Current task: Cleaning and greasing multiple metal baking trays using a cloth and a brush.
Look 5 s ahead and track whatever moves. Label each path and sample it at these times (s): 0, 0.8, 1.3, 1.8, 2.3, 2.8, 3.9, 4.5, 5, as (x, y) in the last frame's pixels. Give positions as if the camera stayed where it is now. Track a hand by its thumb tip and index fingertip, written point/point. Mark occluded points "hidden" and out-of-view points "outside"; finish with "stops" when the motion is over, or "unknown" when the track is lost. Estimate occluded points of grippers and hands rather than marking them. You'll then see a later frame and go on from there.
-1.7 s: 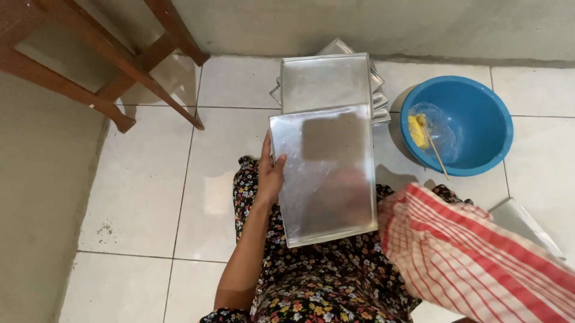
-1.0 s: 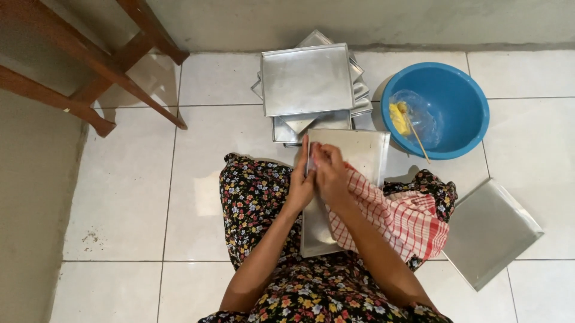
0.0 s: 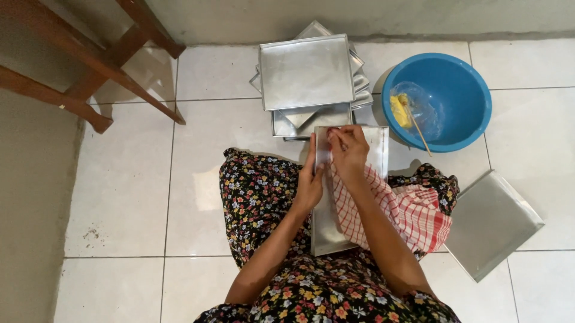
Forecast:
rectangular metal baking tray: (349, 188) (350, 189) (351, 190) (355, 193) (355, 194) (352, 192) (355, 189) (350, 168) (350, 172)
red and white checked cloth: (393, 209) (391, 209) (391, 208) (395, 209) (399, 209) (396, 210) (396, 207) (402, 192) (402, 194)
left hand: (323, 167)/(315, 134) (320, 168)/(314, 135) (321, 167)/(314, 135) (328, 181)/(319, 139) (328, 183)/(321, 141) (334, 164)/(320, 124) (308, 139)/(325, 130) (296, 119)/(311, 110) (299, 120)/(313, 111)
right hand: (327, 138)/(326, 133) (324, 144)/(322, 142) (324, 142)/(322, 142) (332, 134)/(334, 133) (347, 134)/(358, 143) (329, 141)/(331, 137) (319, 151)/(315, 146) (333, 111)/(336, 113) (338, 112)/(339, 113)

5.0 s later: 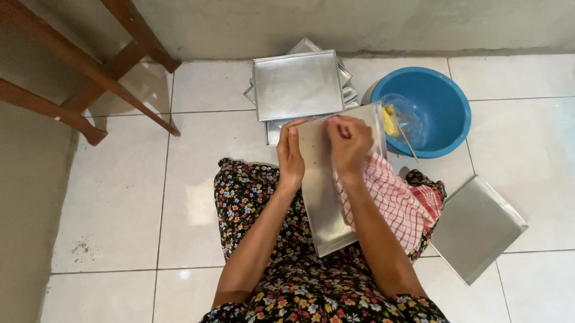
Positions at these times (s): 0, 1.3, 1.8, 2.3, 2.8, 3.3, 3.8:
rectangular metal baking tray: (341, 178) (355, 187) (355, 188) (345, 183) (341, 184) (338, 184) (349, 188)
left hand: (292, 128)/(305, 119) (302, 128)/(316, 121) (302, 132)/(316, 125) (287, 129)/(302, 123) (286, 128)/(302, 121) (289, 131)/(305, 122) (306, 134)/(319, 127)
right hand: (330, 120)/(331, 121) (318, 126)/(320, 130) (317, 129)/(319, 132) (336, 123)/(335, 121) (333, 130)/(325, 124) (348, 125)/(339, 121) (319, 137)/(320, 137)

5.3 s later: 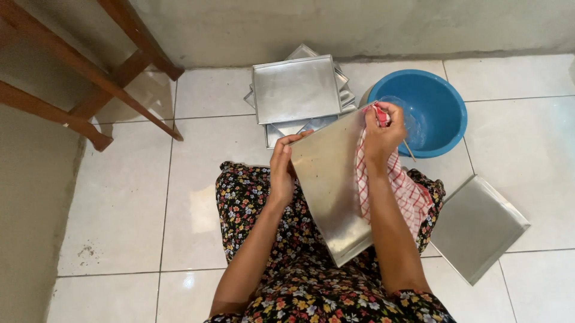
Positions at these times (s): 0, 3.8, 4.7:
rectangular metal baking tray: (347, 179) (319, 169) (347, 185)
red and white checked cloth: (397, 184) (408, 273) (340, 247)
left hand: (288, 143)/(299, 135) (257, 147)/(255, 128) (306, 166)/(303, 147)
right hand: (369, 108)/(382, 103) (436, 242)/(422, 234) (321, 170)/(332, 165)

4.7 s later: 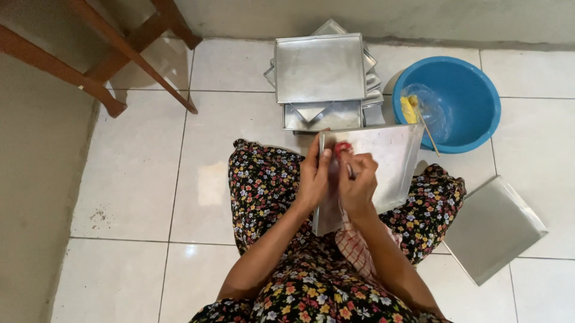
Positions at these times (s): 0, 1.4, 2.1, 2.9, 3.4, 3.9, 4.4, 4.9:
red and white checked cloth: (354, 238) (368, 226) (368, 228) (370, 227) (361, 227) (374, 217) (362, 225) (362, 227)
right hand: (341, 157)/(354, 153) (326, 158)/(326, 149) (331, 148)/(332, 138) (335, 149)/(333, 137) (359, 153)/(358, 136) (340, 148)/(337, 133) (375, 153)/(377, 142) (359, 151)/(357, 148)

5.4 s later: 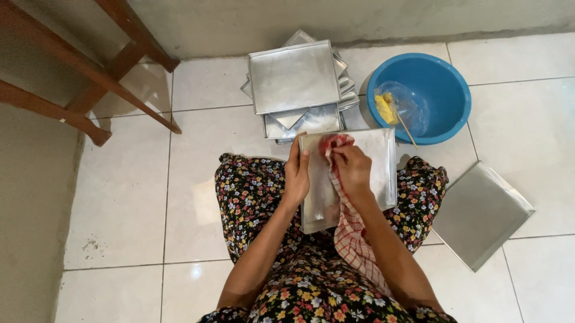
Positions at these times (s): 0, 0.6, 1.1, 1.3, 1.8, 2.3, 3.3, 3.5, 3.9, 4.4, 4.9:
red and white checked cloth: (349, 224) (347, 229) (345, 228) (345, 228) (358, 218) (349, 226) (356, 214) (356, 209) (355, 213) (353, 215) (346, 227)
left hand: (305, 149)/(303, 131) (305, 149)/(304, 132) (305, 152)/(304, 136) (305, 152)/(304, 135) (305, 152)/(304, 135) (301, 150)/(301, 134) (306, 149)/(307, 132) (305, 150)/(306, 135) (305, 147)/(309, 131) (308, 147)/(313, 130) (312, 147)/(317, 130)
right hand: (339, 152)/(337, 148) (322, 151)/(318, 150) (321, 151)/(317, 150) (321, 151)/(317, 150) (313, 149)/(309, 144) (325, 154)/(320, 149) (311, 155)/(309, 144) (308, 159)/(306, 147) (308, 172)/(304, 167) (307, 160)/(306, 154) (334, 153)/(329, 146)

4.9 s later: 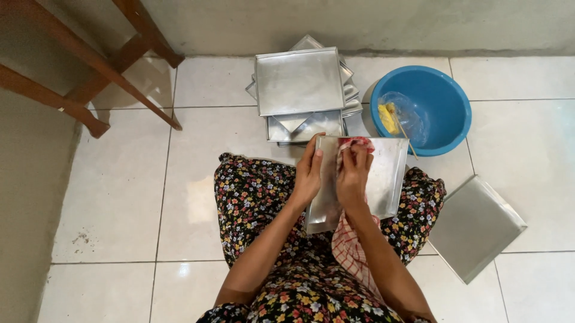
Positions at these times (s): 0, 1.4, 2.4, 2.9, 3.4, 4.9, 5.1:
red and white checked cloth: (348, 231) (352, 227) (355, 228) (356, 228) (353, 231) (348, 231) (358, 218)
left hand: (320, 149)/(326, 132) (309, 154)/(309, 137) (306, 154)/(307, 137) (308, 155)/(310, 137) (303, 156)/(304, 139) stops
right hand: (340, 156)/(336, 149) (359, 166)/(357, 155) (362, 157)/(363, 151) (361, 153)/(363, 151) (347, 156)/(347, 155) (315, 160)/(313, 157) (314, 159)/(310, 152)

